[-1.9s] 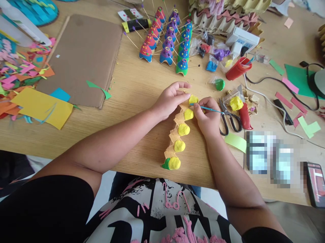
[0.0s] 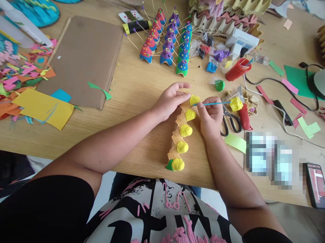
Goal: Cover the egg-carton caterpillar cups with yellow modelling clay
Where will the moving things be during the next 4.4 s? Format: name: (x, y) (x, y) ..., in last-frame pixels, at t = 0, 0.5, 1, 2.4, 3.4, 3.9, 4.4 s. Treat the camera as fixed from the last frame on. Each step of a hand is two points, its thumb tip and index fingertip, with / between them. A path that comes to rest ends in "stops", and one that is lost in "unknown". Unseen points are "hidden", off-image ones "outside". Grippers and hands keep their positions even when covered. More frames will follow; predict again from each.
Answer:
egg-carton strip with yellow clay: (184, 132) (184, 132) (183, 132) (181, 130) (178, 130) (177, 130) (170, 124)
right hand: (198, 102)/(202, 106) (200, 102)/(203, 106) (202, 101)/(204, 107) (206, 100)/(205, 104) (198, 102)/(199, 108) (197, 102)/(199, 107) (200, 103)/(201, 107)

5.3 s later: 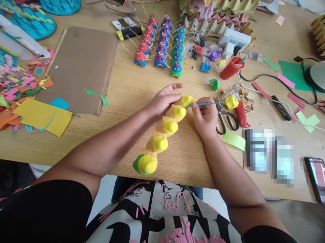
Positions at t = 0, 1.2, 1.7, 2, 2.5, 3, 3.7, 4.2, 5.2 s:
egg-carton strip with yellow clay: (169, 128) (163, 124) (163, 123) (162, 123) (159, 122) (162, 125) (175, 129) (171, 128) (171, 129)
right hand: (192, 102)/(193, 107) (193, 104)/(194, 109) (192, 104)/(194, 107) (192, 104)/(194, 107) (192, 104)/(194, 107) (199, 101)/(200, 105) stops

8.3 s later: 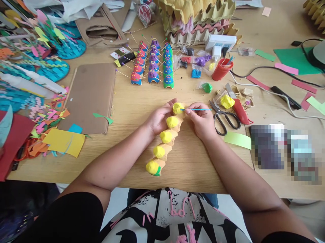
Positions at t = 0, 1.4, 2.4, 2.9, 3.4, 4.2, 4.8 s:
right hand: (185, 108)/(188, 110) (188, 110)/(194, 112) (188, 107)/(192, 110) (189, 108)/(193, 110) (188, 109)/(194, 111) (188, 110)/(193, 111) (193, 106)/(197, 110)

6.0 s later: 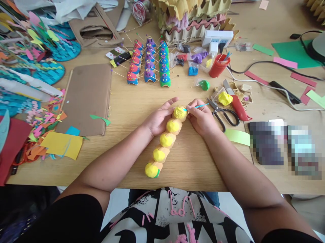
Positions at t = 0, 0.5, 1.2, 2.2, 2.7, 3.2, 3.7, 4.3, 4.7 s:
thin blue sculpting tool: (196, 107) (202, 104) (196, 107) (197, 108) (197, 107) (197, 110) (197, 111) (202, 109) (198, 110)
right hand: (185, 105)/(192, 109) (194, 99)/(200, 107) (186, 104)/(194, 109) (184, 105)/(193, 110) (188, 102)/(196, 110) (185, 104)/(193, 111) (184, 104)/(192, 112) (190, 100)/(198, 109) (185, 104)/(195, 111)

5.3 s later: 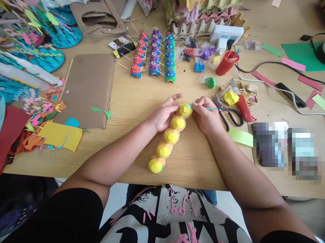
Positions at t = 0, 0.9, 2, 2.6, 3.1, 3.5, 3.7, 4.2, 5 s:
right hand: (190, 102)/(199, 109) (199, 96)/(205, 106) (190, 102)/(197, 109) (191, 101)/(198, 109) (189, 102)/(197, 111) (193, 101)/(198, 110) (191, 102)/(196, 110) (192, 101)/(196, 110) (192, 100)/(198, 108)

